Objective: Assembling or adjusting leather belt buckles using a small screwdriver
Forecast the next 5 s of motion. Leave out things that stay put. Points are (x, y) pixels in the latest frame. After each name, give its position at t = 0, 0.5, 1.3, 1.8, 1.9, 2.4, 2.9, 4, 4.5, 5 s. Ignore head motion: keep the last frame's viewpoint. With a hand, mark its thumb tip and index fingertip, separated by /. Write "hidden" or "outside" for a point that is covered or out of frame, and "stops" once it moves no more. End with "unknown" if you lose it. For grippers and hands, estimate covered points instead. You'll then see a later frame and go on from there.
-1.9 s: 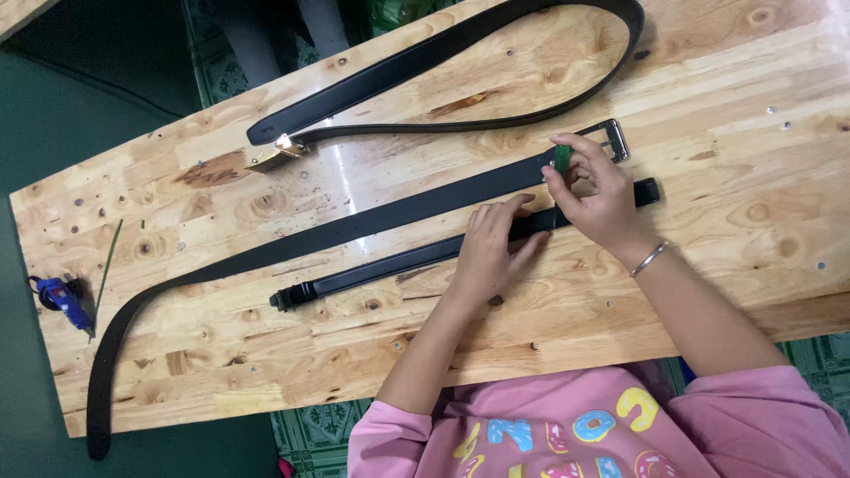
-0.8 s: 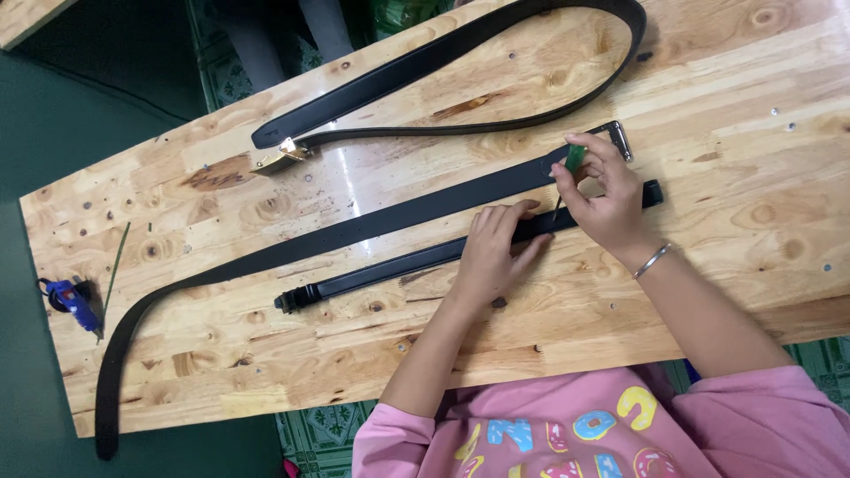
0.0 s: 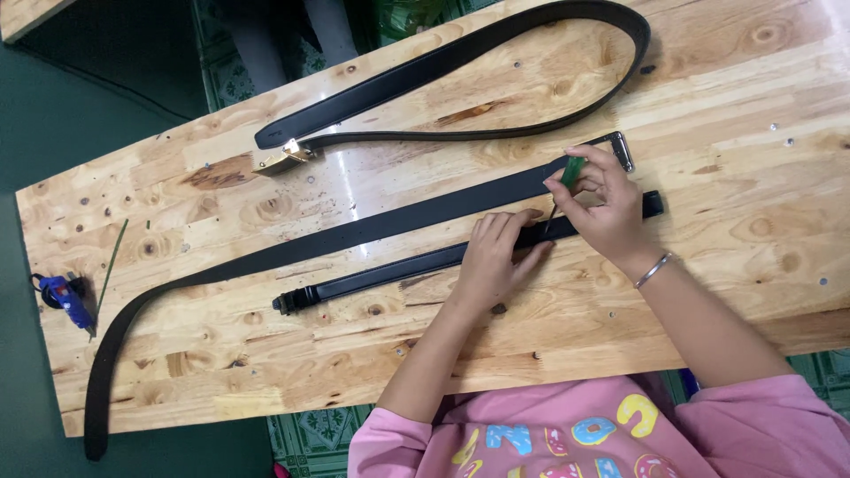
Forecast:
green-handled screwdriver: (567, 181) (579, 170) (578, 172) (585, 172) (587, 173) (659, 134) (608, 151) (608, 154) (609, 154) (614, 150)
left hand: (549, 244)/(539, 212) (554, 244)/(543, 219) (555, 243)/(538, 217) (558, 243)/(538, 220) (557, 244)/(538, 219) (555, 244)/(569, 224) (551, 243)/(559, 236) stops
right hand: (553, 182)/(571, 149) (568, 169)/(583, 140) (567, 170)/(583, 140) (572, 170)/(590, 141) (574, 171)/(592, 142) (670, 117)/(689, 103) (607, 144)/(624, 128) (600, 147)/(619, 137) (601, 149)/(620, 139) (608, 142)/(626, 133)

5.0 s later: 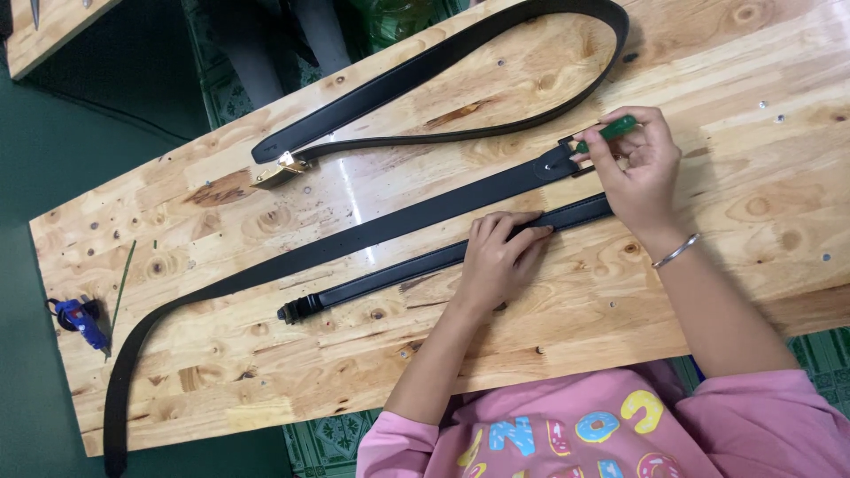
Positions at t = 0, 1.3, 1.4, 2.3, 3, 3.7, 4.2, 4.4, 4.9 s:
green-handled screwdriver: (595, 139) (626, 129) (632, 129) (635, 128) (632, 133) stops
black belt with gold buckle: (436, 58) (436, 58) (436, 58) (422, 73) (432, 99) (440, 92) (434, 80) stops
left hand: (543, 236)/(550, 230) (547, 239)/(537, 210) (546, 240)/(537, 214) (409, 157)/(360, 87) (395, 143)/(379, 122) (288, 202)/(286, 160) (284, 188)/(282, 172) (254, 198)/(269, 181) (314, 185)/(294, 166)
right hand: (589, 132)/(606, 122) (635, 104)/(652, 101) (645, 104)/(655, 102) (649, 101)/(659, 98) (642, 107)/(651, 106) stops

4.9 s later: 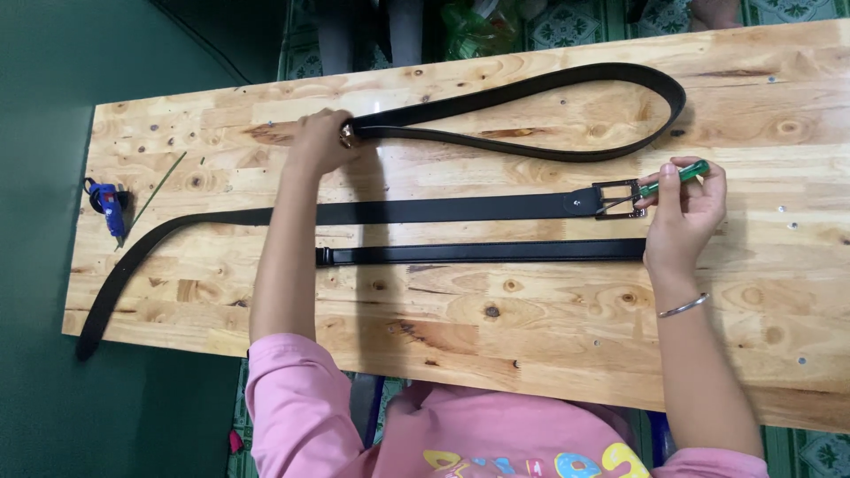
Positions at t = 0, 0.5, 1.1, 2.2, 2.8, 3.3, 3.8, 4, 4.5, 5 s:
black belt with gold buckle: (502, 94) (503, 98) (505, 113) (498, 91) (500, 90) (500, 91) (500, 87) (499, 86) (498, 85) (505, 91)
left hand: (366, 150)/(354, 127) (518, 159)/(504, 88) (522, 122)/(520, 106) (334, 166)/(341, 90) (355, 151)/(345, 106) (329, 136)/(333, 126) (333, 140)/(334, 127) (330, 138)/(331, 130) (383, 157)/(369, 109) (511, 142)/(509, 82)

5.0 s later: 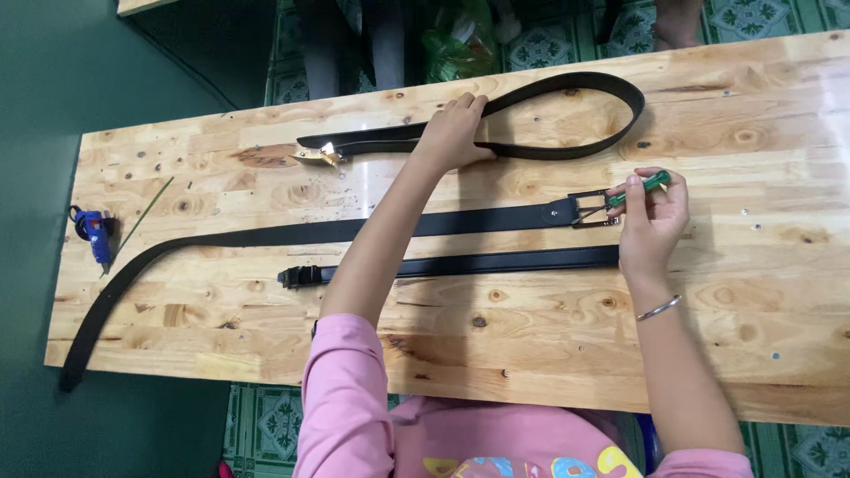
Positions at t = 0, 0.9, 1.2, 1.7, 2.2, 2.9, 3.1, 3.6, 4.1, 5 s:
green-handled screwdriver: (623, 197) (658, 204) (653, 164) (611, 93) (651, 106) stops
black belt with gold buckle: (481, 110) (478, 124) (479, 124) (480, 126) (490, 119) (490, 127) (485, 128) (485, 130) (487, 132) (484, 140)
left hand: (489, 158)/(484, 102) (496, 126)/(489, 119) (495, 127)/(487, 118) (495, 129)/(489, 121) (489, 125)/(488, 117) (500, 117)/(483, 123) (499, 117)/(478, 120) (496, 117)/(476, 117) (495, 118)/(475, 118) (347, 161)/(358, 149)
right hand: (635, 176)/(643, 173) (676, 179)/(669, 179) (610, 168)/(632, 142) (569, 128)/(602, 70) (612, 128)/(631, 87) (628, 102)/(636, 101) (629, 102)/(641, 108) (629, 108)/(635, 95) stops

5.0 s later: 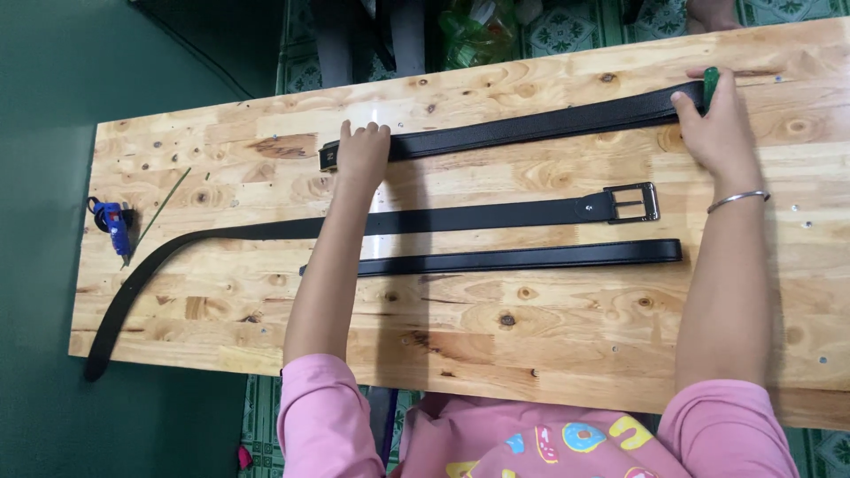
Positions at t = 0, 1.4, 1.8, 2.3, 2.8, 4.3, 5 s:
green-handled screwdriver: (711, 86) (688, 90) (686, 92) (696, 95) (695, 97) (649, 200) (642, 203)
left hand: (371, 152)/(382, 139) (510, 161)/(523, 128) (523, 145)/(524, 126) (522, 138)/(521, 132) (523, 139)/(520, 133) (594, 262)/(590, 215) (595, 263)/(590, 212)
right hand: (679, 96)/(692, 75) (678, 100)/(688, 88) (681, 96)/(687, 83) (687, 99)/(680, 80) (686, 98)/(683, 80) (652, 196)/(646, 188) (646, 203)/(643, 191)

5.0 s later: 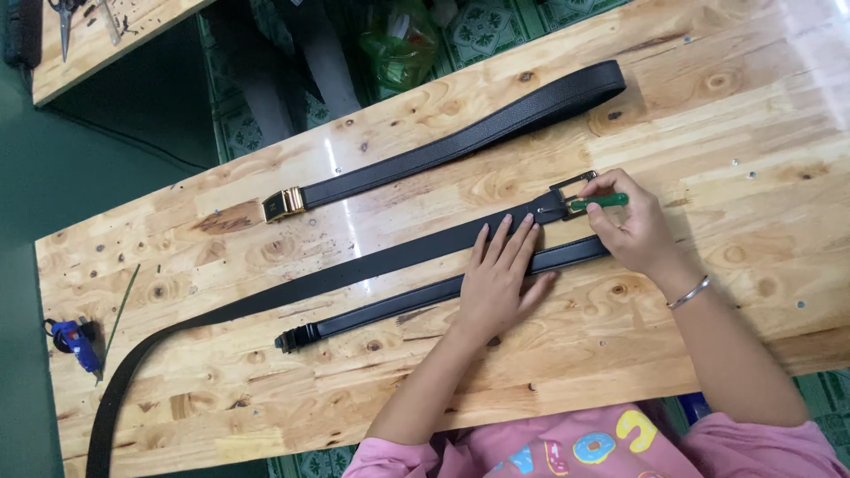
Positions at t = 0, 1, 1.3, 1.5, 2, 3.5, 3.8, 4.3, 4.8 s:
green-handled screwdriver: (587, 203) (583, 212) (584, 216) (585, 216) (587, 218) (590, 217) (590, 216) (603, 202) (640, 167)
right hand: (591, 202)/(585, 191) (587, 214)/(586, 207) (590, 218)/(583, 214) (592, 219)/(581, 216) (594, 220)/(583, 221) (593, 217)/(581, 219) (593, 219)/(581, 216) (606, 206)/(594, 200) (650, 154)/(645, 156)

